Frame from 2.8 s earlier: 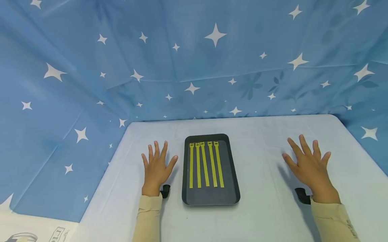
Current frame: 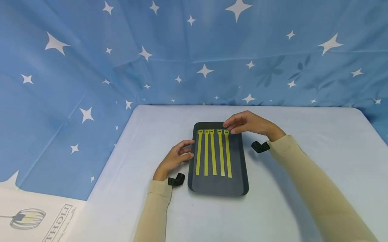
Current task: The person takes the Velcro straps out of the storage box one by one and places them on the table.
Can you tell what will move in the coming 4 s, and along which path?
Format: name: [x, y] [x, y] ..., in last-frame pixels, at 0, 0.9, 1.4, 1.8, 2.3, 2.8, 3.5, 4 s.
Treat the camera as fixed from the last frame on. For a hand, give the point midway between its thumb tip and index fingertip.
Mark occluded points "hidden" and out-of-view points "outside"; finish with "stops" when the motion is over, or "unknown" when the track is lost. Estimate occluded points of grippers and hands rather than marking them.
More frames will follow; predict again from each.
yellow Velcro strap: [199, 153] [199, 153] [199, 153] [199, 153] [198, 151] [197, 149] [197, 128] [214, 129]
right hand: [232, 129] [209, 132] [204, 139] [201, 142] [200, 145] [200, 144] [203, 131] [216, 129]

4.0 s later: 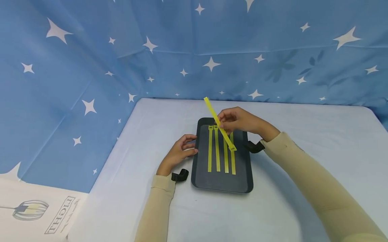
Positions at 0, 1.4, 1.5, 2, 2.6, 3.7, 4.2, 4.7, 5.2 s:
yellow Velcro strap: [219, 125] [262, 141] [263, 143] [261, 148] stops
right hand: [222, 125] [266, 139] [265, 141] [264, 146] [267, 144] [268, 128] [258, 126] [252, 125] [243, 125]

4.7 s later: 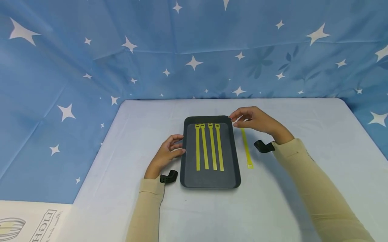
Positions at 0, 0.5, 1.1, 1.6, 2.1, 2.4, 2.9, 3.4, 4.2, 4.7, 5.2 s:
yellow Velcro strap: [198, 147] [198, 147] [198, 147] [198, 147] [198, 147] [198, 147] [198, 147] [198, 147] [197, 146] [193, 134] [194, 124]
right hand: [236, 122] [227, 122] [219, 124] [210, 125] [205, 128] [202, 130] [200, 133] [197, 138] [199, 141] [196, 134] [196, 125]

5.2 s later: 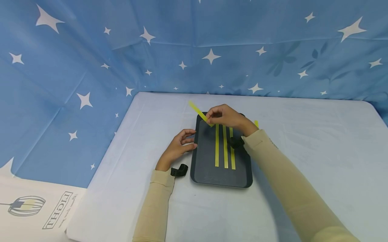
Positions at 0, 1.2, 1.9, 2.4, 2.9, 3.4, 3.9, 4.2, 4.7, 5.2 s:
yellow Velcro strap: [207, 120] [226, 118] [241, 121] [254, 123] [267, 128] [274, 135] [275, 143] [274, 144] stops
right hand: [210, 121] [229, 117] [245, 118] [258, 120] [270, 125] [276, 132] [277, 139] [276, 141] [279, 141] [275, 127]

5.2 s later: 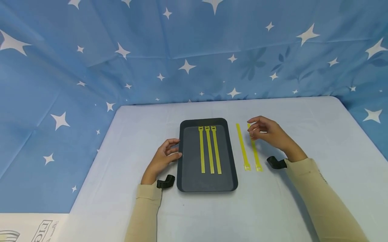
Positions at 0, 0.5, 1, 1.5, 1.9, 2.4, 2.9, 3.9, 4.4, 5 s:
yellow Velcro strap: [202, 149] [202, 149] [202, 149] [202, 149] [202, 149] [202, 149] [202, 149] [201, 147] [193, 131] [203, 122]
right hand: [253, 128] [242, 129] [232, 129] [222, 131] [213, 131] [205, 136] [202, 139] [202, 141] [198, 131] [206, 124]

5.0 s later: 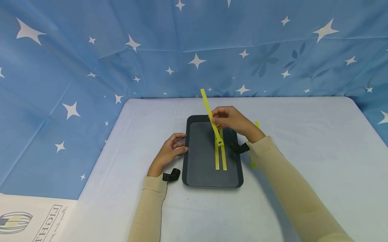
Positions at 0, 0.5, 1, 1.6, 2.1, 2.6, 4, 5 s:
yellow Velcro strap: [211, 118] [225, 121] [241, 122] [259, 127] [269, 133] [274, 140] [274, 145] [274, 145]
right hand: [214, 120] [227, 121] [243, 122] [261, 126] [272, 132] [276, 137] [279, 134] [258, 125]

